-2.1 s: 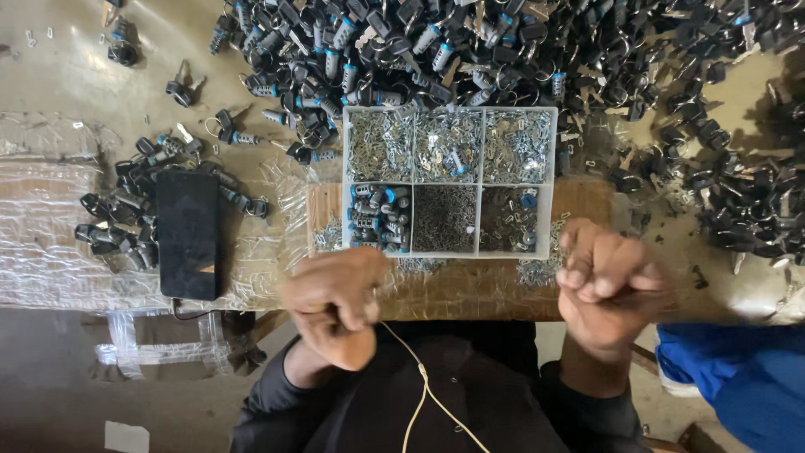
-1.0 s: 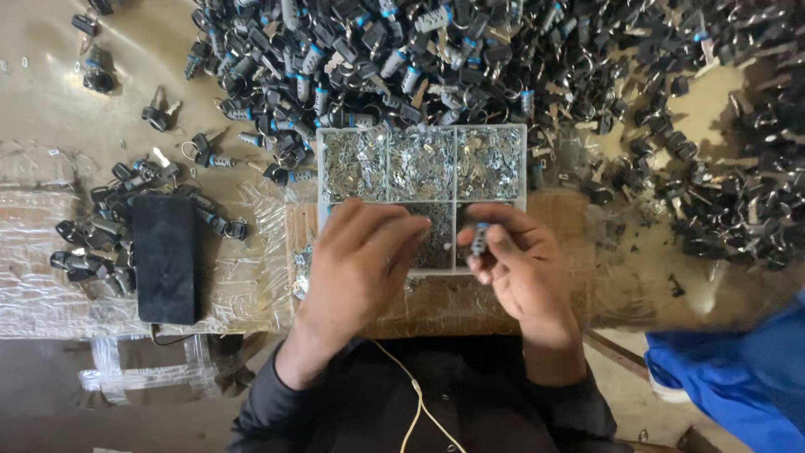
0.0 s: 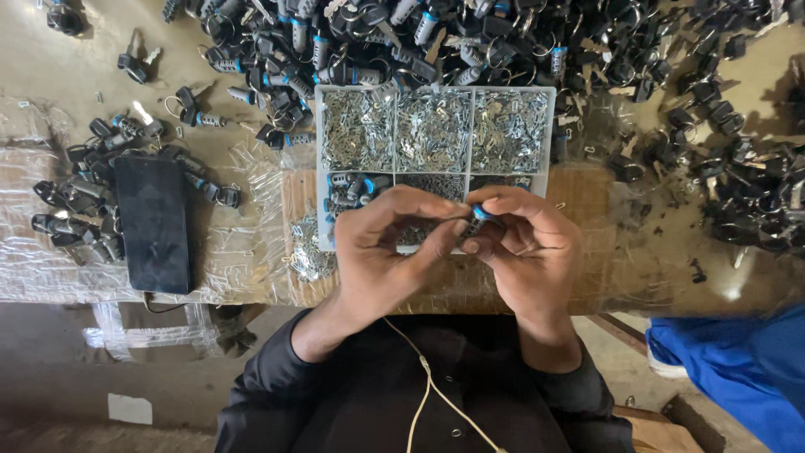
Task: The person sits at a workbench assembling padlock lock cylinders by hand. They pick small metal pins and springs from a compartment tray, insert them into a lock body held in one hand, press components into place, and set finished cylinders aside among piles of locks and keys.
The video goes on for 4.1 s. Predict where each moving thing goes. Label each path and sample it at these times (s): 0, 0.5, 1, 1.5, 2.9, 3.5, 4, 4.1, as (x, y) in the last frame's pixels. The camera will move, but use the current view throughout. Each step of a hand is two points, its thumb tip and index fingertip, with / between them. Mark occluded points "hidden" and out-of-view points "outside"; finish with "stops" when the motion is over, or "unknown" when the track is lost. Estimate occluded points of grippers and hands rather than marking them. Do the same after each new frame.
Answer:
grey lock cylinder with blue cap: (477, 219) (472, 212) (454, 212) (471, 201) (471, 206) (479, 204) stops
left hand: (451, 227)/(448, 210) (453, 225)/(446, 216) (442, 215)/(432, 194) (444, 217)/(440, 201) (441, 217)/(440, 200) (432, 212)/(442, 193) stops
right hand: (471, 240)/(493, 204) (473, 229)/(485, 205) (467, 216)/(468, 200) (470, 221)/(486, 185) stops

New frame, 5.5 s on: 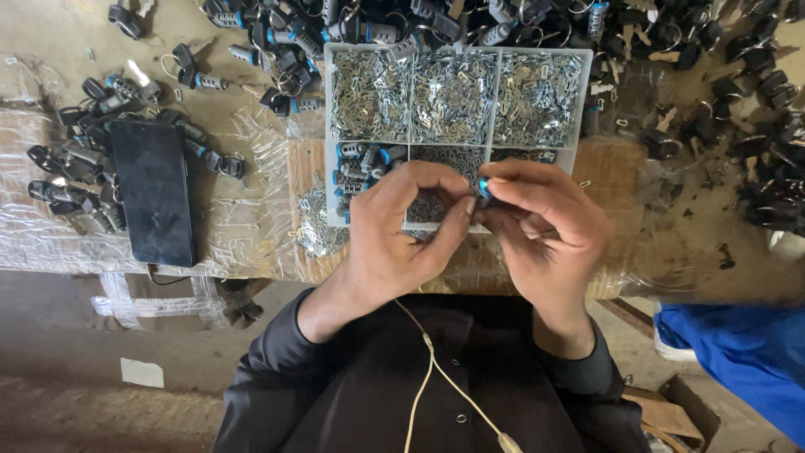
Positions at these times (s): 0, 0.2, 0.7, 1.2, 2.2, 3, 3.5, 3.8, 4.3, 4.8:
grey lock cylinder with blue cap: (483, 190) (497, 187) (494, 188) (495, 191) (495, 187) (493, 184) (499, 184) (500, 180) (494, 191) (497, 172)
left hand: (465, 204)/(454, 182) (456, 197)/(453, 177) (467, 194)/(454, 167) (467, 195)/(457, 178) (471, 193)/(453, 168) (462, 189)/(450, 171) (452, 184)/(449, 168) (457, 190)/(449, 158) (469, 198)/(442, 165) (448, 175)/(449, 161)
right hand: (486, 211)/(497, 185) (488, 208)/(511, 166) (484, 212)/(511, 175) (482, 214)/(510, 180) (478, 208)/(505, 181) (480, 203)/(509, 174) (483, 199)/(511, 171) (484, 200)/(514, 165) (480, 203)/(507, 185) (483, 187)/(508, 150)

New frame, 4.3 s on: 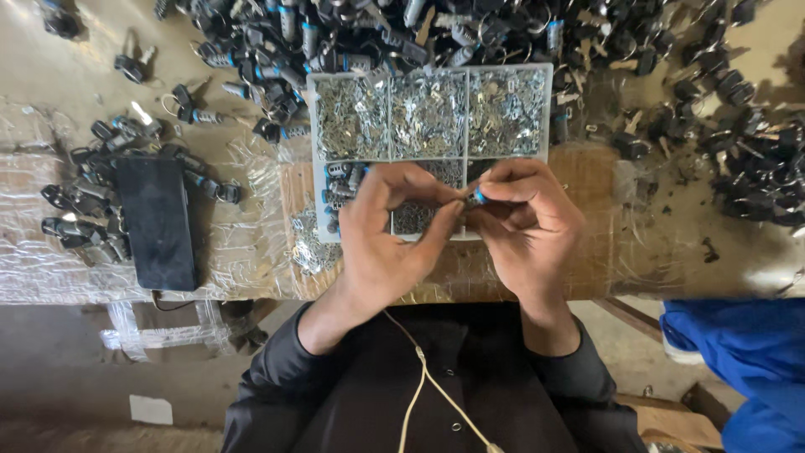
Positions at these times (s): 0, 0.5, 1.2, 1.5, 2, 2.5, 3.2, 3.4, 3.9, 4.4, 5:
grey lock cylinder with blue cap: (475, 199) (476, 181) (542, 334) (527, 338) (624, 327) (612, 291) (586, 356) (569, 347) (503, 332) (486, 327) (506, 337)
black-headed keys on a ring: hidden hidden hidden hidden (550, 340) (556, 267) stops
left hand: (451, 207)/(422, 178) (431, 187)/(430, 173) unknown
right hand: (464, 212)/(486, 192) (465, 196)/(484, 160) (528, 345)/(556, 330) (516, 348)/(537, 335) (611, 338)/(654, 322) (586, 302)/(642, 282) (574, 377)/(606, 345) (557, 364)/(585, 332) (500, 349)/(518, 313) (487, 340)/(489, 315) (466, 372)/(462, 344)

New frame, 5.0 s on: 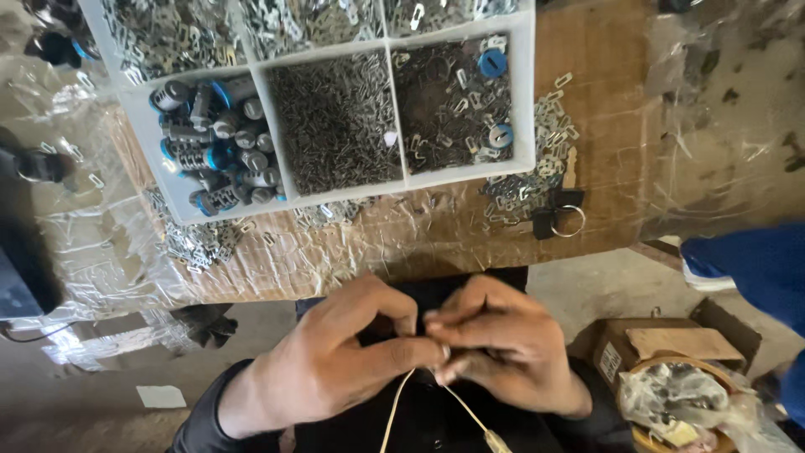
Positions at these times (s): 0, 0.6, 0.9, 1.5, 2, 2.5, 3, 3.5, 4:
grey lock cylinder with blue cap: (497, 312) (526, 322) (504, 317) (461, 313) (452, 318) (478, 323) (515, 328) (465, 310) (390, 349)
left hand: (432, 374)/(440, 352) (479, 297)/(480, 261) (426, 316)/(431, 302) (443, 342)/(456, 323) (436, 322)/(430, 314) (454, 315)/(471, 282) (453, 289)/(458, 255) (418, 326)/(412, 315) (363, 362)/(357, 323)
right hand: (448, 363)/(438, 331) (517, 345)/(526, 305) (498, 342)/(510, 296) (467, 339)/(469, 305) (457, 342)/(457, 305) (481, 347)/(484, 317) (516, 348)/(524, 312) (467, 335)/(476, 289) (406, 357)/(390, 317)

